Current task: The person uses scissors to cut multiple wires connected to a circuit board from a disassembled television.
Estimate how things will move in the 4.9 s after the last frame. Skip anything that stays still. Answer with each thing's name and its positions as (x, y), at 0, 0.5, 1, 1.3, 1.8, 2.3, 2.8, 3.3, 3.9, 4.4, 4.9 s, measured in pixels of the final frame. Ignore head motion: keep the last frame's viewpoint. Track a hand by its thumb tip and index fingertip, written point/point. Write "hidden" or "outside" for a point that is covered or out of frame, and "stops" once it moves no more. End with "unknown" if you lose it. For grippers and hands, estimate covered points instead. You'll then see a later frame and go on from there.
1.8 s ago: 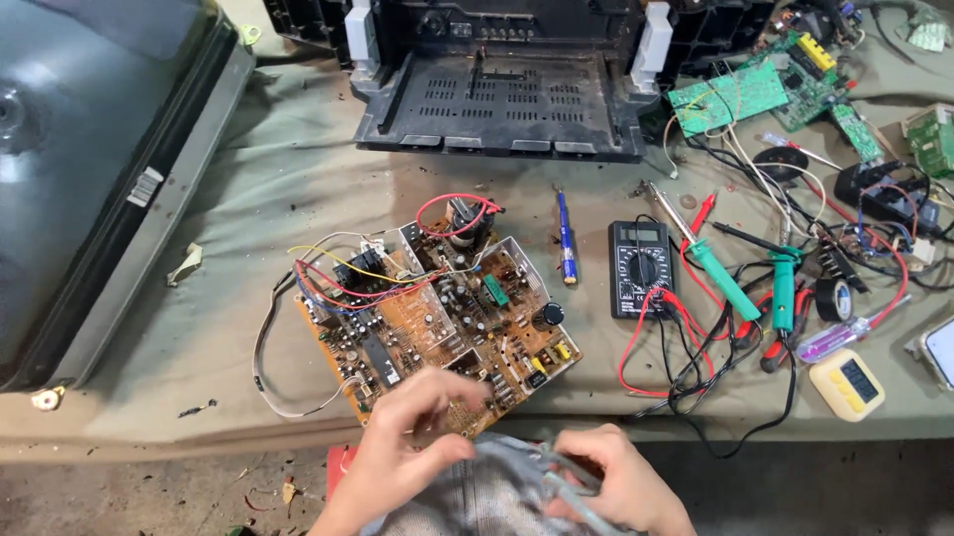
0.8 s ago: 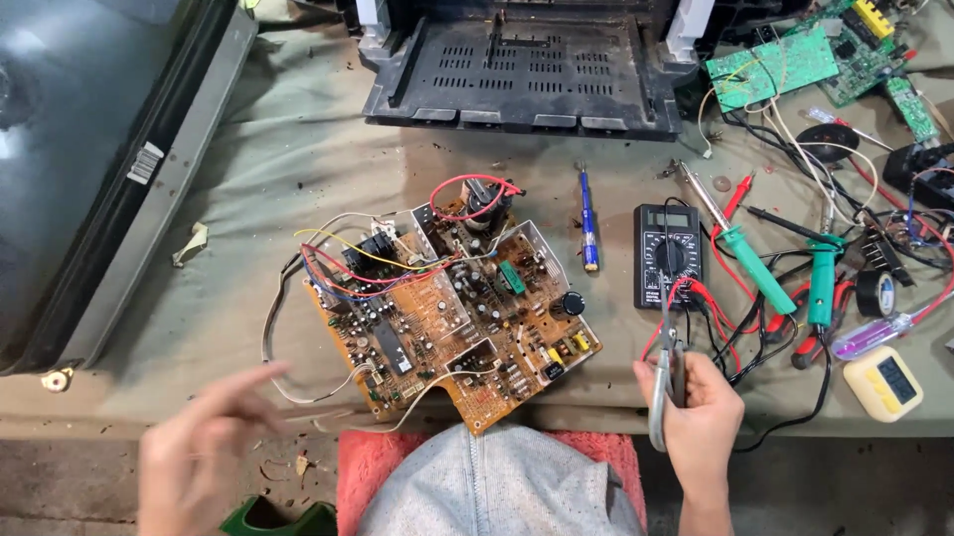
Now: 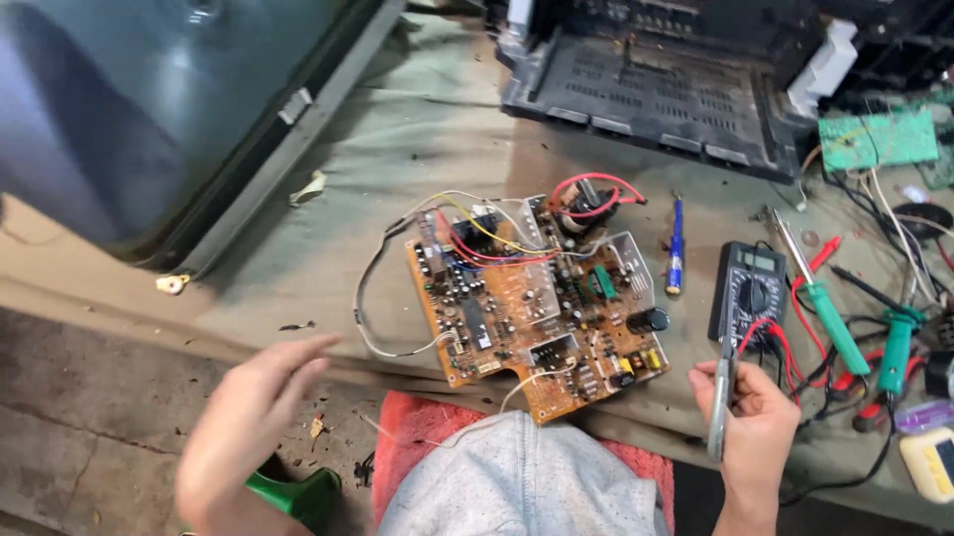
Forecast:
grey-handled scissors: (726, 372) (714, 367) (697, 383) (634, 399) (612, 406) stops
thin orange-red wire: (499, 261) (499, 261) (566, 292) (601, 323) (593, 331) (592, 332) (590, 334) (587, 340) (589, 344) stops
left hand: (322, 367)/(342, 343) (419, 268)/(437, 254) (566, 306)/(586, 298) (614, 336)/(622, 330) (600, 336)/(595, 339) (600, 333)/(593, 337) (597, 335)/(590, 343) (591, 335)/(585, 342) (590, 340)/(586, 344) (588, 340)/(583, 344) (592, 344)/(588, 351)
right hand: (691, 376)/(700, 371) (675, 380)/(680, 372) (682, 396)/(647, 402) (607, 431)/(607, 426) (612, 460)/(606, 435) (614, 456)/(609, 437) (611, 446)/(617, 439) (593, 455)/(621, 438) (579, 455)/(639, 433) (610, 453)/(647, 441) (580, 458)/(638, 442)

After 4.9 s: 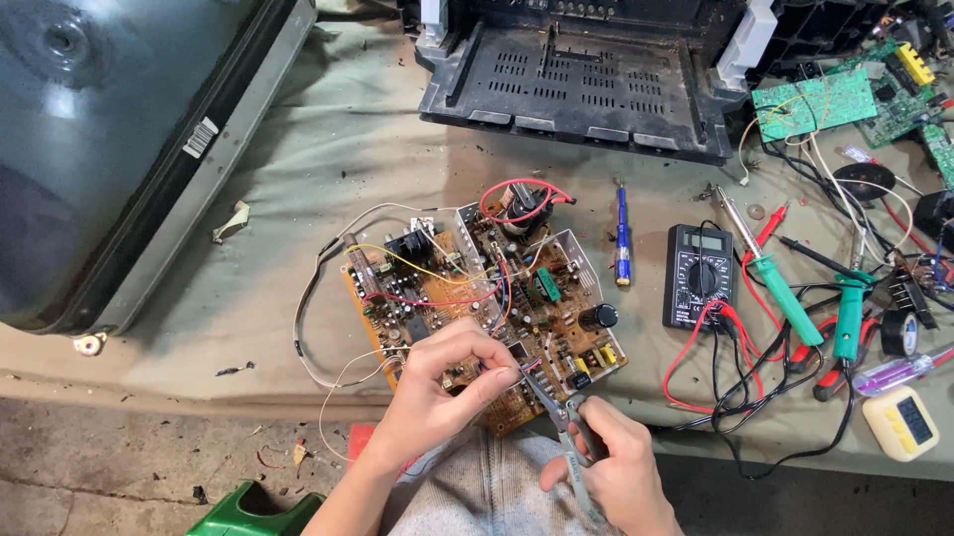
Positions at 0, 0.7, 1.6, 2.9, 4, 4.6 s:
grey-handled scissors: (565, 420) (567, 418) (570, 401) (577, 419) (557, 416) (548, 415)
thin orange-red wire: (526, 366) (527, 370) (527, 368) (536, 384) (518, 366) (513, 351)
left hand: (513, 369)/(512, 376) (534, 399)/(504, 374) (504, 363)/(516, 365) (545, 403)/(530, 384) (548, 400)/(498, 384) (546, 384)/(489, 377)
right hand: (536, 473)/(589, 452) (551, 446)/(566, 459) (531, 441)/(606, 422) (541, 435)/(606, 422) (519, 456)/(566, 439) (541, 466)/(544, 463)

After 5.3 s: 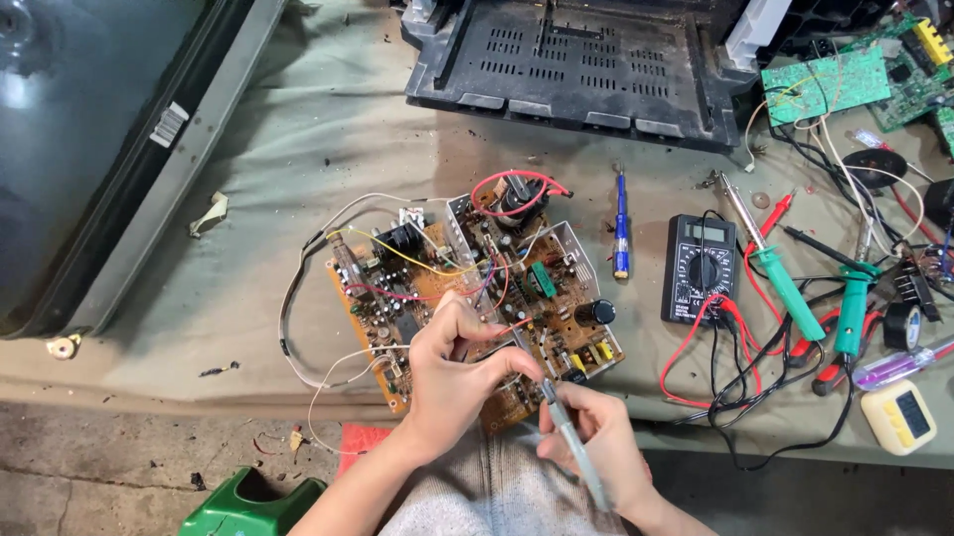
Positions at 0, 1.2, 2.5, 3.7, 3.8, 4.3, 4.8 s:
grey-handled scissors: (549, 393) (507, 322) (500, 348) (606, 352) (603, 347) (596, 361) (566, 403)
thin orange-red wire: (511, 328) (468, 223) (439, 208) (608, 219) (603, 222) (553, 260) (528, 282)
left hand: (543, 358)/(486, 354) (454, 215)/(456, 236) (426, 206)/(424, 222) (583, 232)/(582, 223) (579, 233)/(579, 223) (550, 259)/(547, 281) (522, 291)/(516, 305)
right hand: (536, 447)/(548, 433) (521, 338)/(493, 383) (477, 355)/(512, 373) (594, 377)/(595, 386) (595, 376)/(599, 383) (609, 384)/(589, 410) (635, 410)/(569, 420)

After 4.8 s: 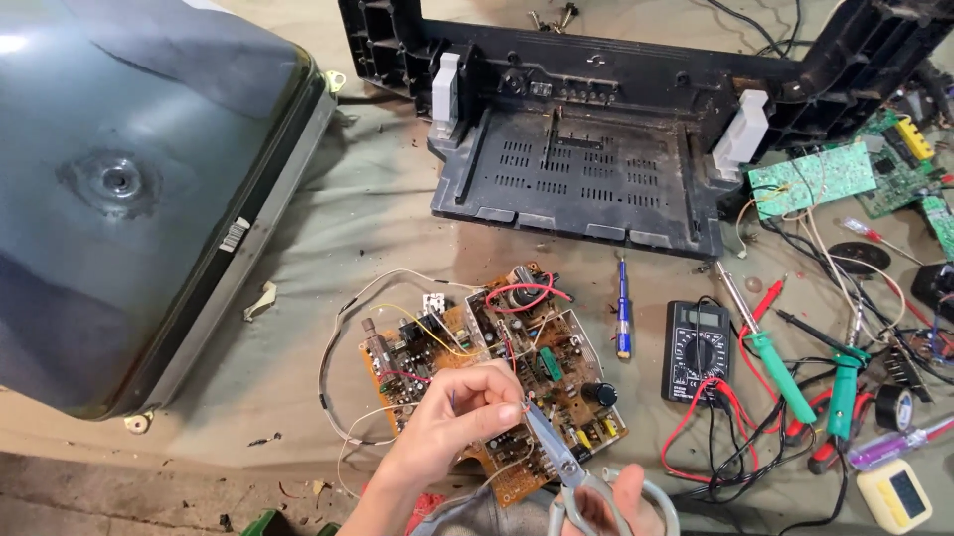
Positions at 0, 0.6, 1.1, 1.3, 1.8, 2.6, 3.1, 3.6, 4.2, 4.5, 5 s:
left hand: (519, 411)/(515, 419) (515, 400)/(518, 407) (513, 400)/(513, 406) (512, 398)/(512, 405) (513, 402)/(513, 405) (515, 413)/(516, 417) (512, 415)/(507, 424) (515, 423)/(502, 434) (509, 406)/(508, 415) (506, 405)/(508, 407) (511, 409)/(509, 420)
right hand: (635, 481)/(572, 491) (578, 507)/(586, 498) (548, 520)/(589, 501) (547, 518)/(585, 495) (541, 512)/(593, 492) (574, 533)/(608, 506) (575, 521)/(572, 517) (620, 519)/outside (570, 530)/(564, 503) (551, 524)/(585, 496) (524, 501)/(594, 480)

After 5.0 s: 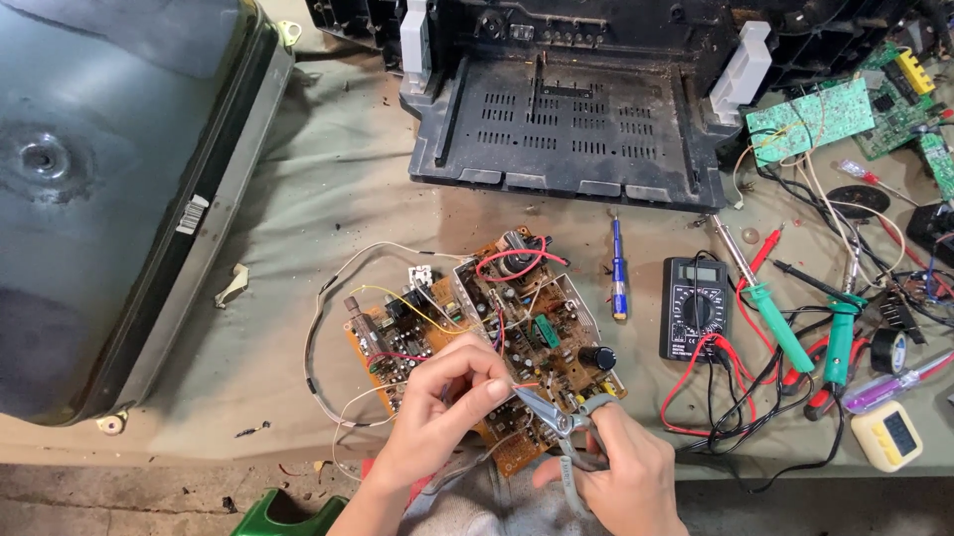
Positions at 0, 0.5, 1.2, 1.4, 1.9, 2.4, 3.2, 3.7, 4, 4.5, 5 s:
grey-handled scissors: (563, 423) (561, 452) (568, 444) (564, 441) (566, 437) (573, 404) (543, 432) (667, 376) (645, 395) (637, 370) (671, 353)
thin orange-red wire: (519, 384) (517, 382) (521, 379) (518, 374) (521, 374) (510, 359) (493, 374) (483, 341) (516, 335) (499, 352) (499, 352)
thin blue wire: hidden hidden hidden hidden hidden hidden hidden (458, 418) (497, 406) (525, 433) (555, 409)
left hand: (507, 383)/(505, 394) (509, 391)/(501, 400) (515, 391)/(509, 401) (510, 385)/(507, 394) (513, 386)/(506, 396) (508, 368)/(502, 387) (529, 396)/(468, 398) (438, 395)/(493, 327) (401, 385)/(511, 309) (462, 400)/(500, 388) (546, 418)/(541, 410)
right hand: (524, 471)/(595, 445) (594, 486)/(570, 520) (601, 478)/(564, 504) (590, 500)/(559, 506) (603, 464)/(565, 499) (539, 429)/(601, 419) (550, 456)/(529, 465) (664, 479)/(601, 398) (550, 464)/(584, 417) (539, 429)/(564, 401) (580, 398)/(597, 378)

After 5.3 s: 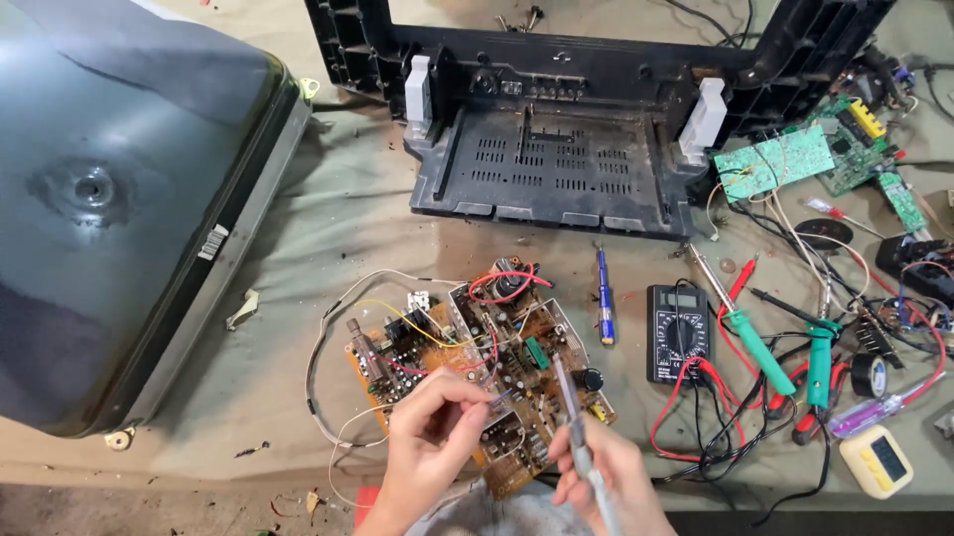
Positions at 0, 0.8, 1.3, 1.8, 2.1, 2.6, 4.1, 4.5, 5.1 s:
grey-handled scissors: (578, 439) (547, 454) (549, 453) (547, 444) (550, 453) (542, 453) (540, 467) (545, 439) (535, 465)
thin blue wire: (499, 399) (510, 394) (510, 395) (495, 415) (487, 431) (492, 384) (493, 403) (491, 395) (483, 398)
left hand: (484, 405)/(492, 404) (493, 402)/(491, 409) (494, 404)/(492, 403) (481, 412)/(486, 420) (481, 428)/(484, 441) (483, 401)/(478, 392) (483, 414)/(481, 424) (482, 401)/(483, 413) (507, 443)/(476, 441)
right hand: (577, 444)/(552, 456) (545, 506)/(560, 491) (520, 501)/(575, 486) (515, 491)/(583, 448) (526, 493)/(595, 459) (551, 479)/(542, 491) (594, 506)/(554, 534) (518, 466)/(581, 452) (562, 514)/(535, 515)

